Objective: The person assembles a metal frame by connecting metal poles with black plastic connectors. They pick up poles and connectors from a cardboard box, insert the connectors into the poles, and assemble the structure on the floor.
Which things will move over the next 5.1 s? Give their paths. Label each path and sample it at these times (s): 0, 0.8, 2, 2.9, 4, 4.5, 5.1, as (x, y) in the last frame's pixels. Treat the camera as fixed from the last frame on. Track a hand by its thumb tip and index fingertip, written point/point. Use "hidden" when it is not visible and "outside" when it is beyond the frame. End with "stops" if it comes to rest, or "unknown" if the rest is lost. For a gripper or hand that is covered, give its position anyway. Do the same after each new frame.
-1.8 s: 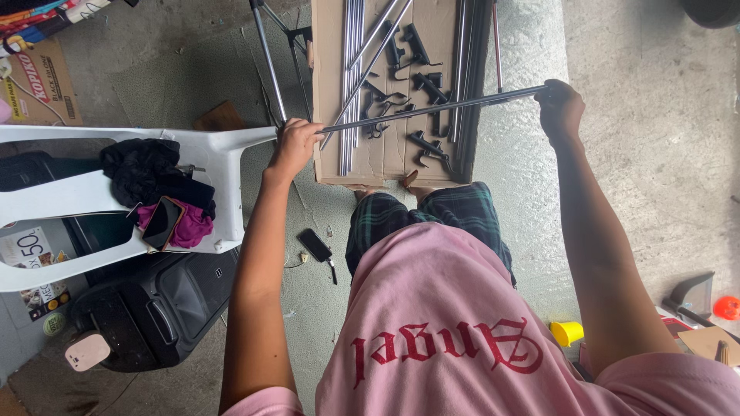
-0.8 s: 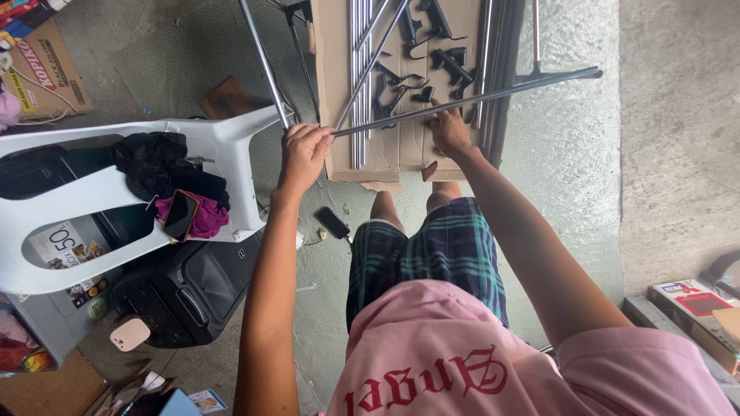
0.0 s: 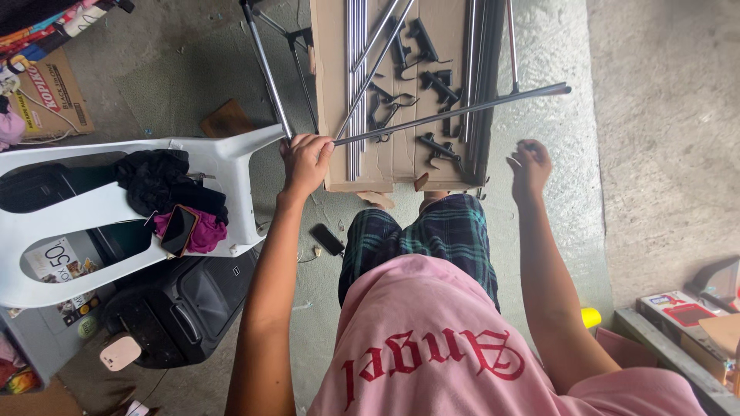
long chrome pole: (445, 114) (440, 113) (436, 114) (434, 103) (431, 101) stops
metal rack frame with black joints: (267, 72) (267, 72) (267, 72) (270, 83) (258, 86) stops
left hand: (332, 144)/(332, 141) (349, 143)/(344, 140) (308, 151)/(299, 136) (308, 139)/(308, 134) (314, 146)/(318, 139) (313, 147)/(317, 145) (314, 147)/(312, 147)
right hand: (520, 148)/(524, 141) (441, 129)/(445, 114) (424, 157)/(424, 142) (387, 109)/(384, 114) (490, 70)/(481, 75) stops

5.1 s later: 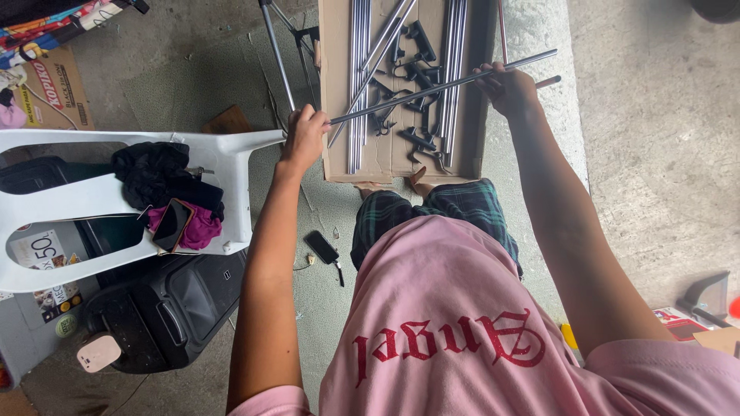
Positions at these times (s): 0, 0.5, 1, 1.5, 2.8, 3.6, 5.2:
long chrome pole: (439, 88) (440, 87) (441, 86) (440, 88) (444, 80) (498, 54) hidden
metal rack frame with black joints: (279, 58) (280, 58) (281, 61) (278, 61) (280, 67) (281, 72) (231, 48)
cardboard box of parts: (405, 88) (405, 88) (405, 88) (405, 88) (405, 88) (405, 88) (363, 50)
left hand: (329, 126)/(327, 125) (330, 129)/(328, 125) (330, 129)/(330, 129) (326, 129)/(328, 125) (332, 131)/(332, 126) (383, 133)/(378, 109) (243, 110)/(245, 113)
right hand: (500, 62)/(492, 66) (502, 64)/(497, 64) (501, 55)/(495, 63) (503, 59)/(500, 60) (533, 51)/(511, 46) (551, 12)/(548, 20) (483, 39)/(471, 56)

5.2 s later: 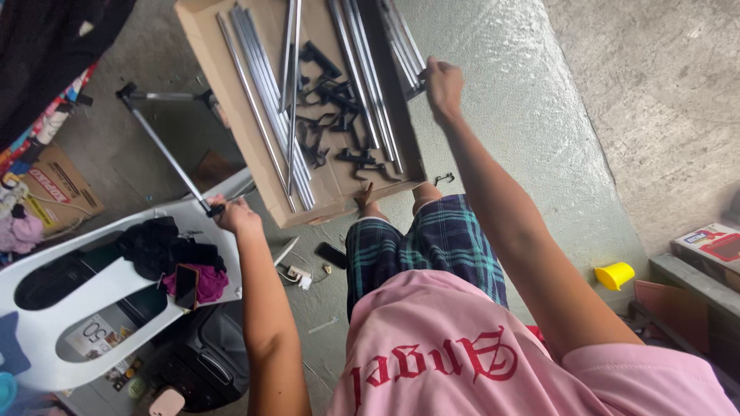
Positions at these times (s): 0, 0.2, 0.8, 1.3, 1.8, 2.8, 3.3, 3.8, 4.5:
metal rack frame with black joints: (169, 154) (145, 182) (73, 103) (169, 83) (220, 136) (238, 186) (234, 195) stops
cardboard box of parts: (306, 102) (273, 107) (273, 77) (341, 100) (364, 123) (359, 135) (355, 126) stops
left hand: (206, 196)/(210, 195) (186, 212)/(185, 213) (137, 152)/(146, 149) (209, 143)/(216, 141) (266, 188)/(269, 188) (290, 218)/(289, 220) (350, 203)/(337, 196) (348, 208)/(341, 201) (345, 200)/(335, 195)
right hand: (431, 59)/(423, 76) (386, 53)/(384, 71) (392, 6)/(391, 18) (481, 46)/(474, 55) (523, 68)/(513, 73) (500, 65)/(493, 70) (430, 166)/(427, 161) (386, 187)/(372, 172) (336, 121)/(338, 112)

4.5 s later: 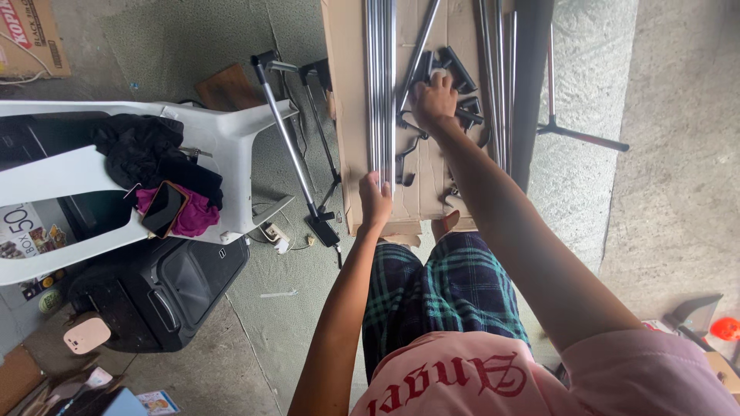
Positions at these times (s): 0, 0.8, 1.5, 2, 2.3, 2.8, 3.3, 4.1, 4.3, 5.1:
metal rack frame with black joints: (289, 141) (289, 141) (300, 127) (300, 129) (300, 130) (307, 138) (313, 172) (312, 186) (303, 170) (303, 170)
black plastic connector: (423, 69) (423, 69) (423, 69) (423, 69) (437, 109) (397, 225) (357, 272) (362, 267) (344, 280) (430, 274)
left hand: (385, 183)/(378, 174) (363, 204)/(365, 196) (342, 201)/(340, 195) (349, 204)/(343, 195) (351, 205)/(345, 196) (354, 206)/(345, 188) (345, 219)/(340, 207) (351, 220)/(344, 203) (346, 226)/(331, 205) (431, 226)/(424, 210)
right hand: (413, 99)/(419, 90) (415, 110)/(437, 93) (432, 116)/(434, 83) (441, 116)/(438, 104) (438, 126)/(439, 112) (429, 171)/(419, 172) (384, 206)/(387, 205) (376, 202)/(382, 196) (360, 213)/(365, 205) (450, 190)/(442, 192)

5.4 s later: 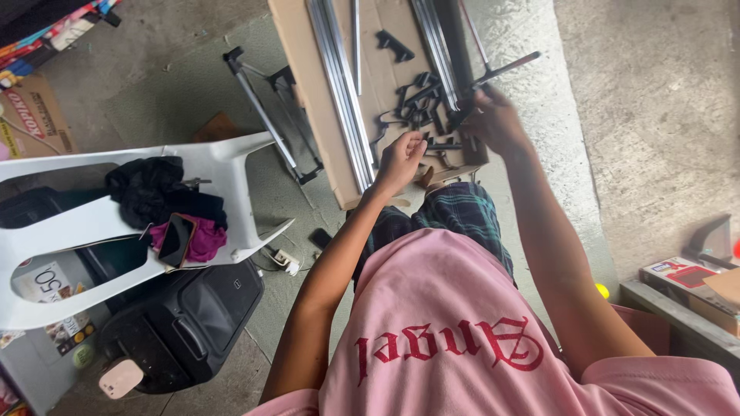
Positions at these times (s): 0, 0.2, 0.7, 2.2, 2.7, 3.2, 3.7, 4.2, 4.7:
metal rack frame with black joints: (265, 118) (265, 118) (232, 108) (225, 97) (225, 94) (227, 89) (231, 94) (241, 99) (241, 99)
black plastic connector: (465, 107) (519, 54) (494, 32) (473, 29) (479, 26) (456, 33) (457, 33) hidden hidden
left hand: (425, 143)/(421, 135) (442, 124)/(439, 118) (471, 82)/(466, 71) (460, 79)/(459, 69) (456, 77)/(458, 61) (450, 84)/(462, 63) (464, 81)/(466, 67) (355, 143)/(351, 140) (358, 138)/(348, 133)
right hand: (478, 93)/(471, 83) (518, 55)/(513, 47) (485, 38)/(487, 29) (466, 59)/(468, 58) (472, 58)/(473, 49) (458, 70)/(467, 54) (453, 77)/(469, 56) (420, 103)/(420, 104) (414, 116)/(413, 110)

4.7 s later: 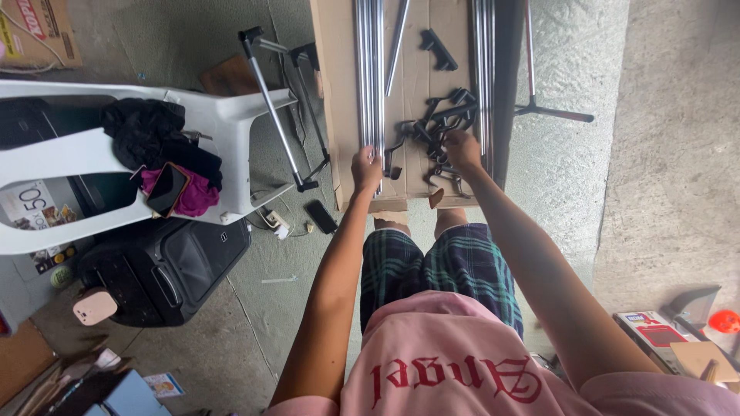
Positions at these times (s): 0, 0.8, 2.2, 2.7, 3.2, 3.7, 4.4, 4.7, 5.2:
metal rack frame with black joints: (274, 112) (281, 123) (281, 123) (281, 112) (275, 115) (274, 102) (283, 123) (291, 116) (294, 118)
left hand: (379, 151)/(371, 141) (325, 177)/(317, 164) (333, 175)/(324, 164) (311, 171)/(322, 159) (309, 168)/(309, 152) (313, 167)/(317, 161) (263, 107)/(273, 109) (266, 34)/(283, 45) (262, 16)/(275, 34)
right hand: (445, 143)/(445, 135) (300, 179)/(315, 175) (302, 173)/(317, 174) (302, 145)/(303, 154) (299, 147)/(298, 153) (297, 135)/(297, 143) (298, 149)/(298, 155) (300, 147)/(301, 153) (304, 147)/(308, 150)

